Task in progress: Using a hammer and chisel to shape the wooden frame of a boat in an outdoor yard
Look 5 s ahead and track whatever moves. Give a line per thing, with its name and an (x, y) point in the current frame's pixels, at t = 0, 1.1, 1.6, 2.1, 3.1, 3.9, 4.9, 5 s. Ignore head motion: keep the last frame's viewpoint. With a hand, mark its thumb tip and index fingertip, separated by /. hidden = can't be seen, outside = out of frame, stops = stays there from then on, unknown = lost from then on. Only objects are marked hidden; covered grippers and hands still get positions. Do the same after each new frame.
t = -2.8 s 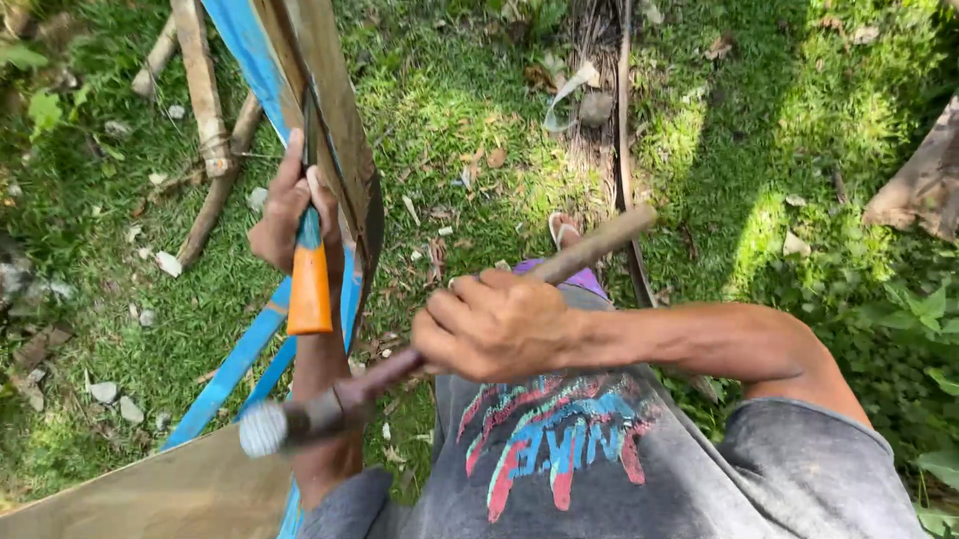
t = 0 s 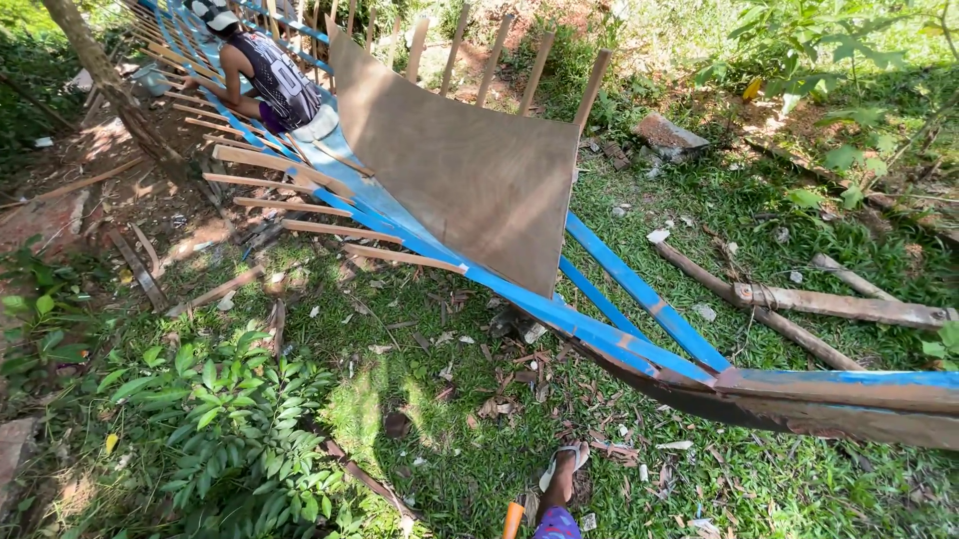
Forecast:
orange-handled chisel: hidden hidden hidden outside outside (555, 387) (762, 473) (779, 479)

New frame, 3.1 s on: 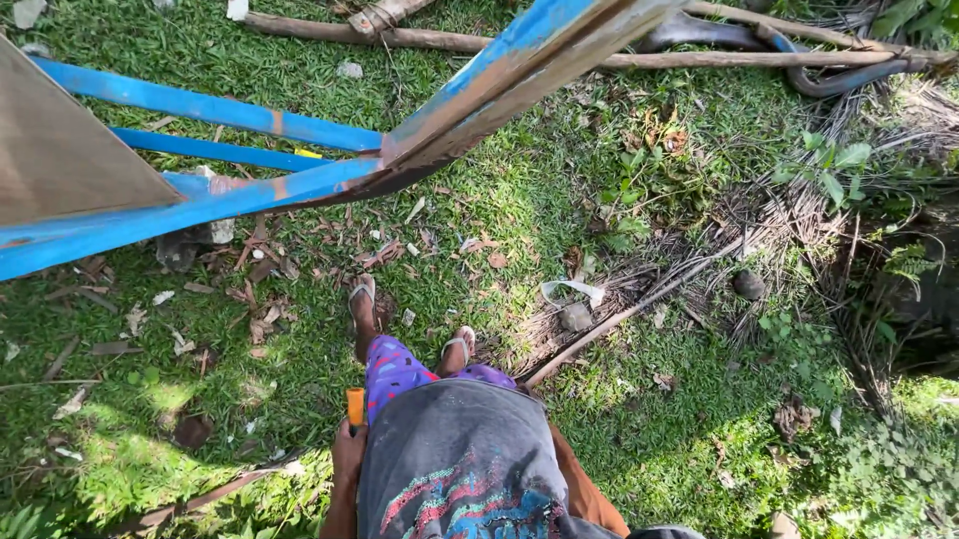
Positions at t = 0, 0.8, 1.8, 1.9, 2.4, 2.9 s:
orange-handled chisel: (354, 419) (246, 300) (444, 219) (457, 212) (454, 202) (451, 202)
long-handled claw hammer: hidden (450, 369) (343, 436) (341, 441) (361, 418) (427, 417)
left hand: (370, 410)/(367, 406) (267, 284)/(263, 303) (449, 244)/(454, 245) (455, 236)/(464, 240) (456, 235)/(471, 236) (459, 240)/(460, 224)
right hand: (628, 276)/(610, 393) (428, 361)/(453, 346) (354, 412)/(358, 409) (353, 420)/(354, 419) (364, 396)/(362, 401) (433, 395)/(431, 403)

